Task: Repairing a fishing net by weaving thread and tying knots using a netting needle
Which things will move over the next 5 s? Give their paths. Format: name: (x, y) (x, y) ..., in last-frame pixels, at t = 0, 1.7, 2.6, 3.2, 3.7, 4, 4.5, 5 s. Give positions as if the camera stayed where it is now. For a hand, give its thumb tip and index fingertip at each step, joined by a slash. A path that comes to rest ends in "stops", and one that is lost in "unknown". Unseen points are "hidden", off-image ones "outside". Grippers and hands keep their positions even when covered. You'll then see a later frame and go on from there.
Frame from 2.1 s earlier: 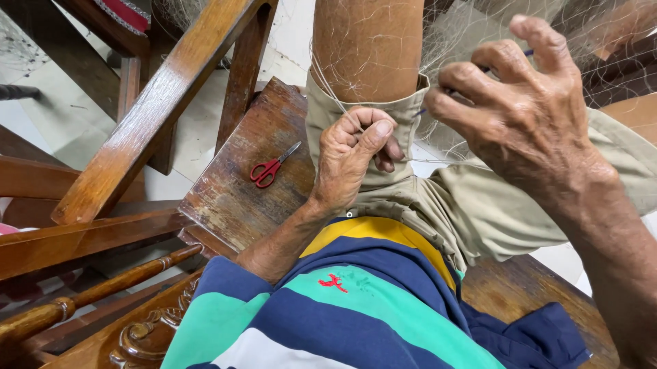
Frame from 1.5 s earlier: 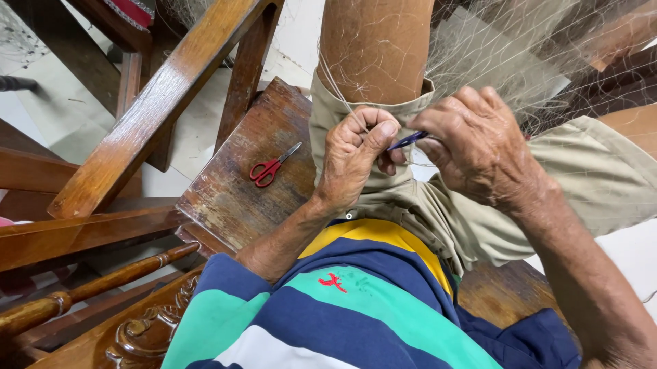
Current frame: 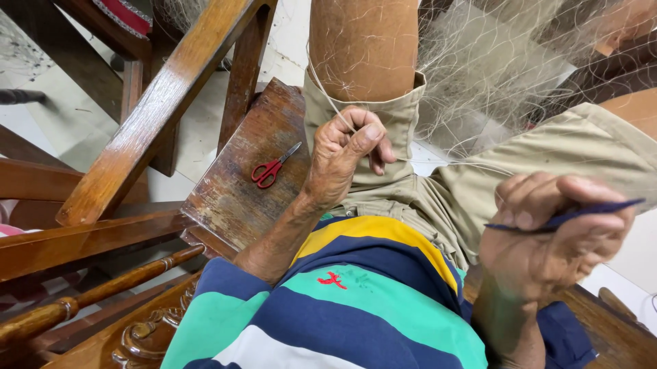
blue netting needle: (565, 216) (594, 304) (571, 267) (530, 257) (503, 234) (477, 221) (486, 223) (486, 218)
clear nylon fishing net: (503, 72) (512, 79) (517, 76) (509, 77) (504, 79) (505, 77) (512, 77) (522, 72)
left hand: (377, 129)/(381, 137) (371, 124)/(371, 131) (371, 126)/(381, 132) (364, 123)/(384, 129) (363, 124)/(384, 123) (375, 129)/(385, 129) (381, 129)/(381, 132) (369, 129)/(366, 135)
right hand: (605, 223)/(574, 193) (615, 367)/(606, 312) (568, 271)/(557, 250) (527, 264)/(543, 253) (501, 238)/(508, 229) (474, 222)/(478, 214) (483, 223)/(487, 214) (477, 218)/(484, 208)

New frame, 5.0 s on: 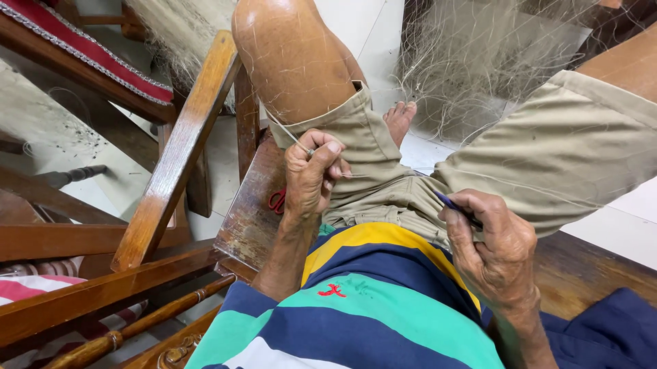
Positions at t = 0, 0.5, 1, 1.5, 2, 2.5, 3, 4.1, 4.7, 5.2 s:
blue netting needle: (460, 208) (425, 196) (406, 169) (382, 139) (365, 161) (363, 171) (339, 162) (423, 217) (352, 247) (368, 225)
clear nylon fishing net: (467, 59) (461, 62) (447, 64) (450, 63) (446, 65) (445, 63) (440, 61) (442, 63) (446, 60) (446, 59)
left hand: (337, 144)/(337, 150) (319, 144)/(322, 146) (321, 146)/(323, 147) (329, 151)/(332, 155) (327, 151)/(330, 154) (327, 149)/(329, 153) (326, 156)/(330, 156) (328, 152)/(330, 157) (320, 142)/(331, 144) (319, 144)/(320, 141)
right hand: (452, 209)/(456, 198) (421, 194)/(421, 183) (402, 164)/(396, 157) (377, 140)/(370, 131) (360, 161)/(356, 157) (355, 166)/(368, 157) (331, 161)/(325, 149) (425, 224)/(426, 213) (339, 253)/(340, 245) (355, 225)/(358, 218)

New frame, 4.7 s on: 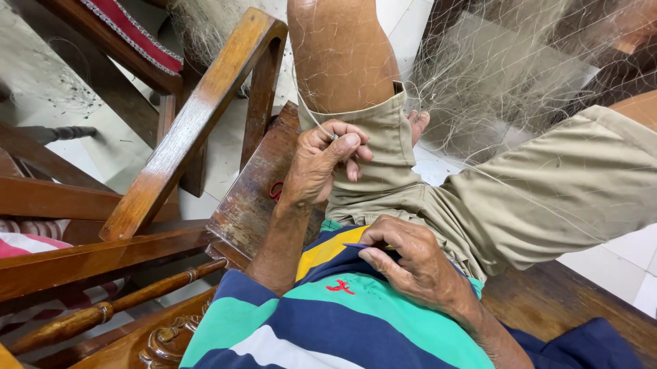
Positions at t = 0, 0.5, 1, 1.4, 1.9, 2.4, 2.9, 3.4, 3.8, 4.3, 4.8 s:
blue netting needle: (376, 247) (394, 227) (405, 179) (407, 167) (414, 160) (409, 194) (440, 220) (451, 270) (440, 261) (437, 259) (442, 273)
left hand: (355, 138)/(364, 141) (352, 139)/(352, 137) (354, 141)/(355, 131) (354, 138)/(351, 122) (348, 125)/(326, 128) (346, 175)/(337, 153) (433, 240)/(449, 196) (445, 273)/(462, 270) (442, 267)/(458, 265) (437, 265)/(451, 263) (437, 277)/(451, 277)
right hand: (363, 251)/(363, 243) (381, 226)/(384, 219) (401, 178)/(406, 177) (401, 163)/(408, 165) (411, 159)/(416, 162) (400, 192)/(404, 189) (439, 227)/(451, 220) (463, 191)/(460, 175) (396, 158)/(394, 146) (402, 134)/(400, 141) (411, 142)/(405, 139)

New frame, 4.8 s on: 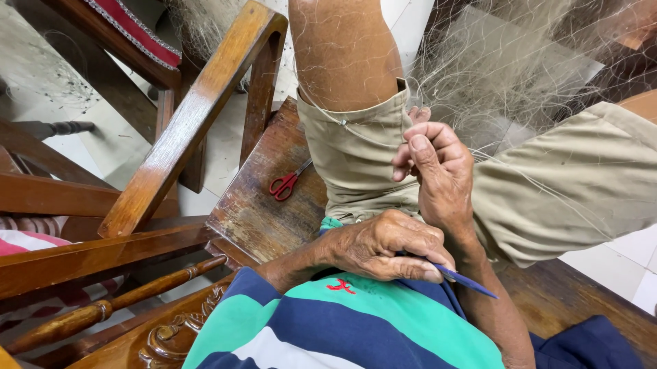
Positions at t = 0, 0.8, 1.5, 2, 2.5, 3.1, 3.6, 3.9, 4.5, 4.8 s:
blue netting needle: (447, 272) (452, 283) (454, 288) (457, 297) (460, 302) (398, 203) (297, 70) (366, 83) (377, 72) (387, 92)
left hand: (442, 276)/(455, 276) (443, 286)/(461, 288) (440, 295)/(461, 289) (440, 301)/(463, 297) (443, 305)/(465, 301) (404, 212)/(423, 201) (302, 94)/(316, 78) (378, 77)/(376, 73) (407, 101)/(393, 95) (403, 102)/(386, 104)
right hand: (415, 137)/(408, 134) (399, 150)/(398, 156) (393, 154)/(390, 163) (406, 154)/(402, 165) (401, 152)/(392, 151) (411, 143)/(412, 148) (417, 137)/(417, 148) stops

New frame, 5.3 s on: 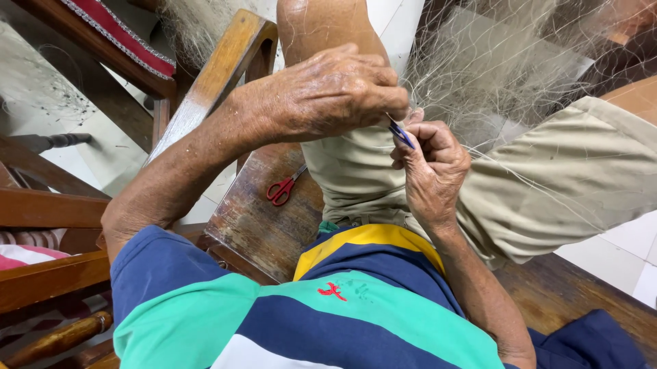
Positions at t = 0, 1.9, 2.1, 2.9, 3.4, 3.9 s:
blue netting needle: (390, 121) (489, 255) (501, 250) (486, 213) (432, 209) (426, 205)
clear nylon fishing net: (489, 72) (479, 71) (476, 69) stops
left hand: (383, 120)/(385, 116) (406, 179)/(400, 134) (382, 152)/(388, 112) (401, 151)/(416, 130) (401, 152)/(416, 146) (392, 142)/(404, 142)
right hand: (403, 131)/(404, 139) (533, 311)/(495, 256) (568, 310)/(522, 253) (526, 207)/(484, 189) (456, 190)/(420, 186) (442, 183)/(413, 180)

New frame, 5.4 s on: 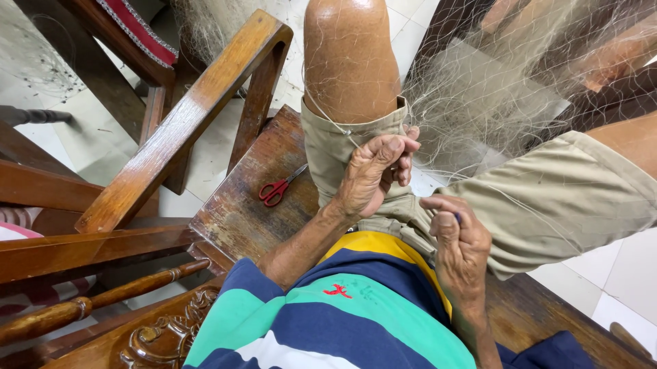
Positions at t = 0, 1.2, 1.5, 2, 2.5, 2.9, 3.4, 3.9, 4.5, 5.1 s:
blue netting needle: (450, 217) (444, 216) (443, 221) (449, 225) (454, 227) (455, 239) (453, 238) (457, 249) (463, 251) (462, 255)
left hand: (399, 143)/(413, 149) (399, 151)/(407, 148) (401, 150)/(407, 150) (398, 148)/(404, 148) (398, 151)/(399, 152) (386, 142)/(393, 129) (384, 133)/(394, 138) (403, 160)/(404, 147) (402, 152)/(401, 159) (394, 151)/(392, 160)
right hand: (445, 212)/(426, 203) (423, 207)/(416, 205) (422, 210)/(416, 209) (433, 213)/(425, 212) (438, 213)/(429, 214) (437, 225)/(432, 225) (436, 225)/(431, 224) (436, 236)/(432, 233) (443, 236)/(441, 233) (445, 236)/(443, 238)

